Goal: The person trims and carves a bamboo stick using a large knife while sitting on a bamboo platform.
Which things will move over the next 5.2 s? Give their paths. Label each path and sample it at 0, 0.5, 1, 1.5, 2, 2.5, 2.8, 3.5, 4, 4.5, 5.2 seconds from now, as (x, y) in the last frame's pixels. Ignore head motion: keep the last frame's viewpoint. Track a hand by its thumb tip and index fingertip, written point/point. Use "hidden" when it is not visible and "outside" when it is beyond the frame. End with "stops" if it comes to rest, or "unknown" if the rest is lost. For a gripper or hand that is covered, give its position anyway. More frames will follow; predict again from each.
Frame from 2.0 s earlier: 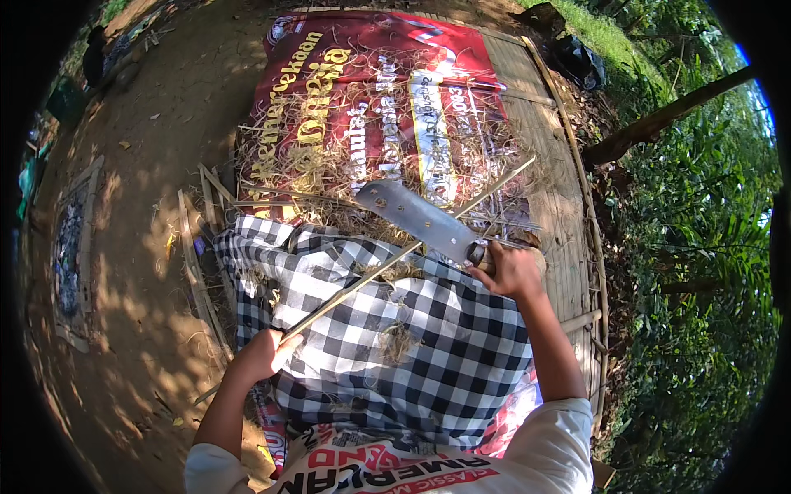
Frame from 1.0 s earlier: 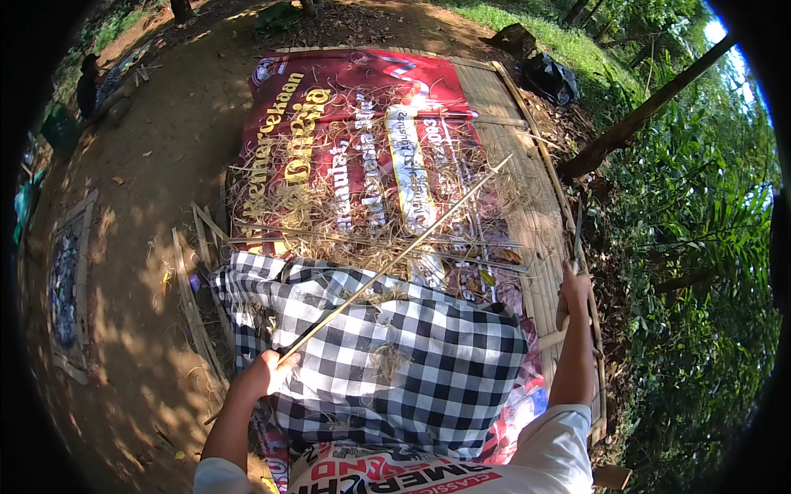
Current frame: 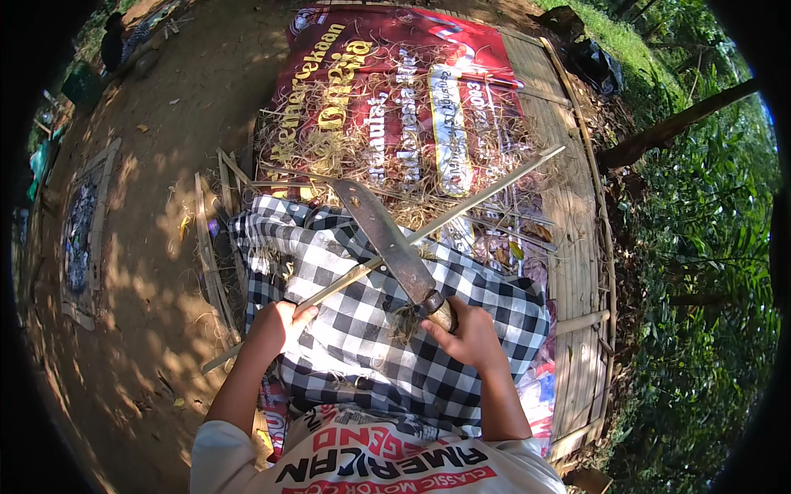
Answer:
large knife with wooden handle: (398, 253) (387, 261) (415, 267) (469, 226) (392, 253) (432, 251) (466, 244) (421, 258) (399, 269) (406, 268) (396, 264)
right hand: (425, 325)/(446, 314) (418, 328)/(443, 314) (453, 316)/(475, 293) (489, 283)/(508, 271) (436, 332)/(434, 307) (434, 320)/(442, 311) (454, 315)/(460, 307) (418, 330)/(427, 322) (407, 340)/(412, 331) stops

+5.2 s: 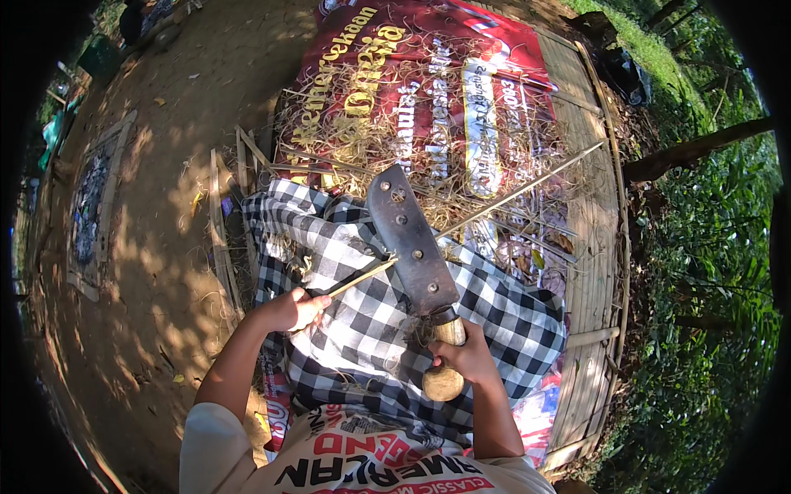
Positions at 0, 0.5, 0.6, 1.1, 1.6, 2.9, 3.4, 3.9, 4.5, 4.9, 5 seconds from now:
large knife with wooden handle: (420, 266) (421, 275) (420, 272) (420, 282) (473, 256) (417, 293) (417, 293) (449, 270) (558, 325) (603, 320) (582, 301)
long flat bamboo stick: (391, 261) (390, 268) (385, 269) (388, 267) (392, 261) (381, 272) (381, 272) (385, 246) (464, 112) (404, 228) (407, 248)
left hand: (327, 298)/(312, 307) (329, 300)/(315, 308) (330, 297)/(315, 308) (327, 301)/(311, 311) (329, 298)/(316, 316) (331, 327)/(312, 325) (335, 325)/(315, 326) (350, 310)/(329, 315) (503, 129)/(496, 174) (463, 229)/(474, 241) (466, 249)/(472, 254)
right hand: (430, 346)/(433, 335) (415, 356)/(416, 341) (414, 356)/(413, 343) (440, 329)/(431, 343) (479, 312)/(458, 330) (445, 339)/(432, 356) (436, 346)/(428, 352) (455, 344)/(465, 341) (506, 380)/(517, 377) (520, 386)/(558, 359) (513, 381)/(544, 351)

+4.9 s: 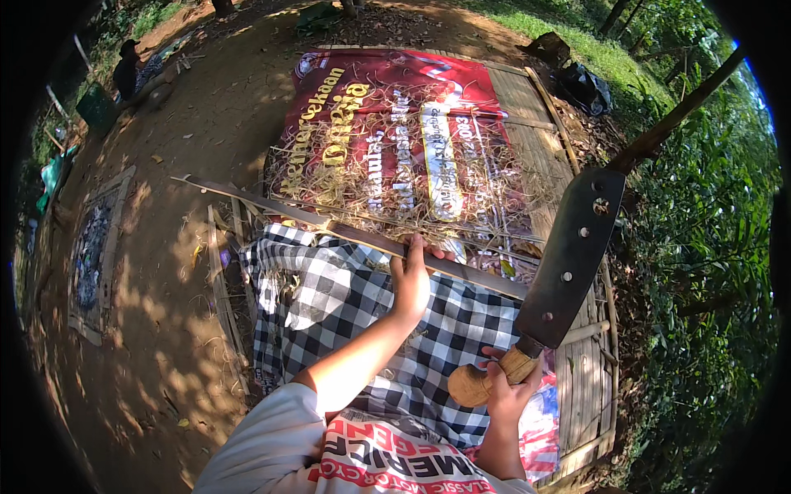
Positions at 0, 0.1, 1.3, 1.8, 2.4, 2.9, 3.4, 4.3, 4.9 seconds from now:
large knife with wooden handle: (559, 290) (534, 277) (563, 290) (452, 283) (368, 308) (396, 274) (404, 272) (401, 274) (524, 228)
long flat bamboo stick: (368, 240) (374, 258) (410, 318) (391, 271) (398, 259) (397, 250) (391, 260) (400, 263) (400, 263)
left hand: (415, 234)/(427, 243) (422, 251)/(429, 256) (297, 301)/(290, 285) (312, 311)/(290, 326) (310, 316)/(299, 334) (313, 320)/(308, 334) (318, 320)/(309, 332) (304, 330)/(303, 332) (312, 329)/(309, 338)
right hand: (493, 365)/(526, 336) (485, 361)/(510, 330) (548, 356)/(563, 333) (462, 356)/(473, 340) (403, 339)/(416, 309) (415, 316)/(440, 300) (426, 312)/(450, 294) (437, 299)/(455, 278) (524, 270)/(541, 273)

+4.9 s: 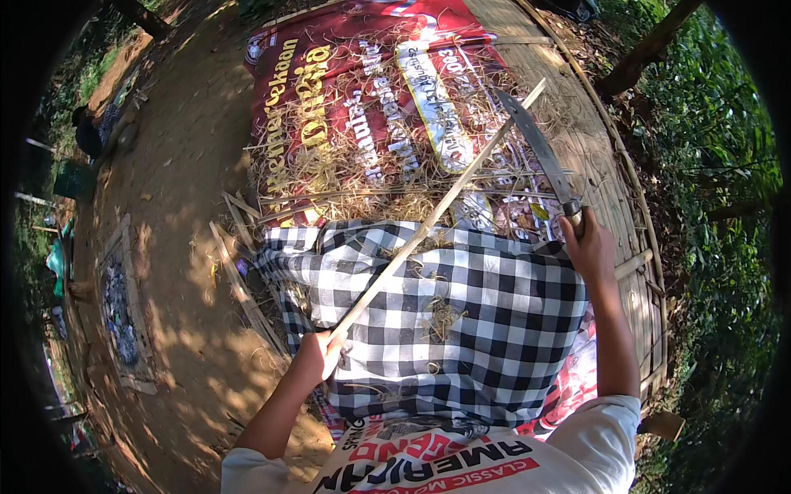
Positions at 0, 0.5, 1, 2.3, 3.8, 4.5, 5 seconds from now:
large knife with wooden handle: (551, 169) (443, 219) (513, 149) (461, 194) (422, 258) (439, 228) (542, 151)
long flat bamboo stick: (418, 236) (404, 239) (410, 222) (403, 224) (402, 257) (410, 265) (422, 267)
left hand: (342, 336)/(342, 344) (328, 340)/(324, 347) (330, 336)/(322, 345) (330, 337)/(317, 353) (339, 349)/(330, 366) (344, 344)/(349, 347) (343, 350)/(352, 350)
right hand: (561, 220)/(580, 220) (479, 252)/(504, 233) (531, 217)/(539, 203) (504, 243)/(512, 220) (464, 279)/(491, 257) (478, 262)/(508, 243) (564, 199)/(586, 205)

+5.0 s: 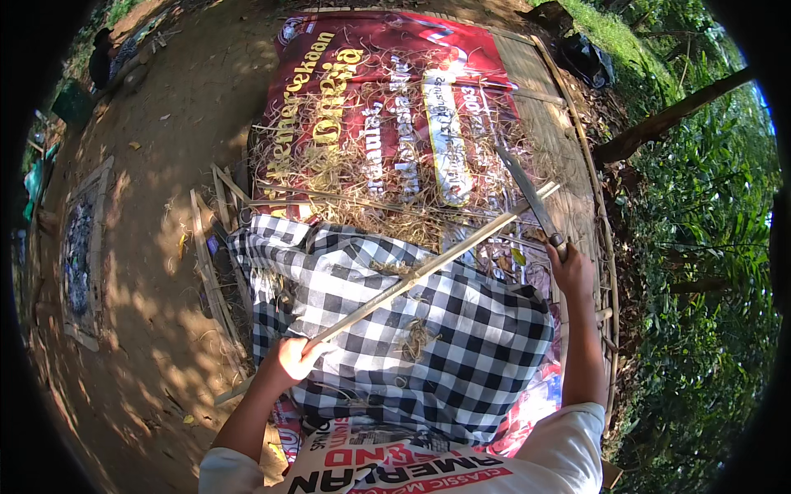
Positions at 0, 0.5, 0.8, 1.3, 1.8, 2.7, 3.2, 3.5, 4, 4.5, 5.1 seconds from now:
large knife with wooden handle: (535, 204) (446, 242) (476, 228) (445, 228) (563, 202) (570, 221) (500, 251) (484, 256) (485, 252) (481, 258) (481, 258)
long flat bamboo stick: (402, 285) (394, 280) (394, 276) (397, 276) (362, 245) (404, 261) (395, 259) (389, 257) (374, 270) (387, 281) (387, 281)
left hand: (311, 351)/(318, 352) (318, 351)/(303, 360) (316, 350)/(305, 363) (317, 350)/(300, 362) (306, 343)/(295, 358) (329, 339)/(308, 362) (320, 339)/(308, 351) (320, 339)/(308, 348) (307, 349)/(292, 346) (414, 351)/(400, 327) (473, 346)/(467, 324)
right hand: (545, 249)/(562, 258) (486, 274)/(508, 261) (509, 257)/(529, 246) (482, 262)/(503, 246) (567, 223)/(577, 237) (559, 278)/(561, 275) (489, 270)/(485, 269) (464, 281)/(468, 282) (485, 283)/(486, 262) (472, 331)/(418, 312) (515, 318)/(478, 304)

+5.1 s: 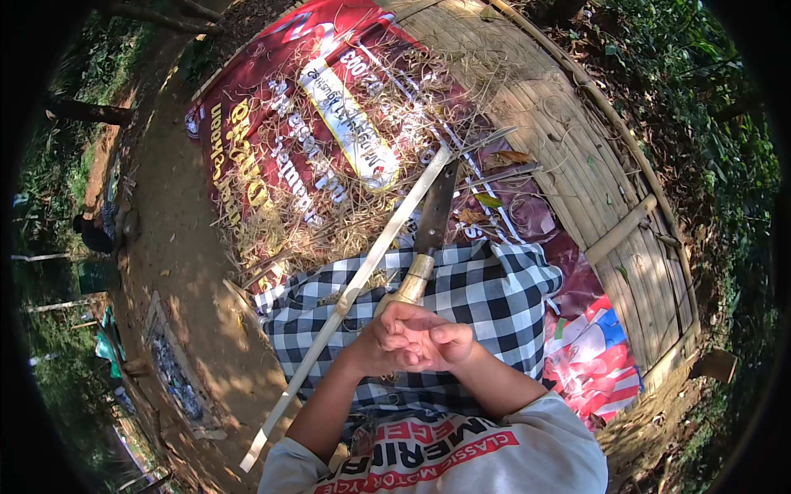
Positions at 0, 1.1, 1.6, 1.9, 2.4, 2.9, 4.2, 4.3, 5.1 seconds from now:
large knife with wooden handle: (429, 237) (429, 237) (429, 237) (429, 237) (429, 237) (427, 238) (440, 196) (440, 196) (419, 199)
long flat bamboo stick: (345, 303) (345, 303) (345, 303) (345, 303) (345, 303) (339, 320) (355, 315) stops
left hand: (423, 359)/(423, 329) (400, 364)/(421, 352) (407, 352)/(409, 354) (356, 355)/(421, 326) (409, 366)/(438, 343) (344, 349)/(326, 328) (328, 386)/(334, 386) stops
right hand: (433, 332)/(387, 327) (411, 353)/(388, 360) (416, 344)/(382, 349) (396, 379)/(391, 370) (379, 382)/(389, 378) (404, 296)/(417, 270) (447, 255)/(451, 211) (445, 256)/(454, 212) (433, 317)/(445, 277)

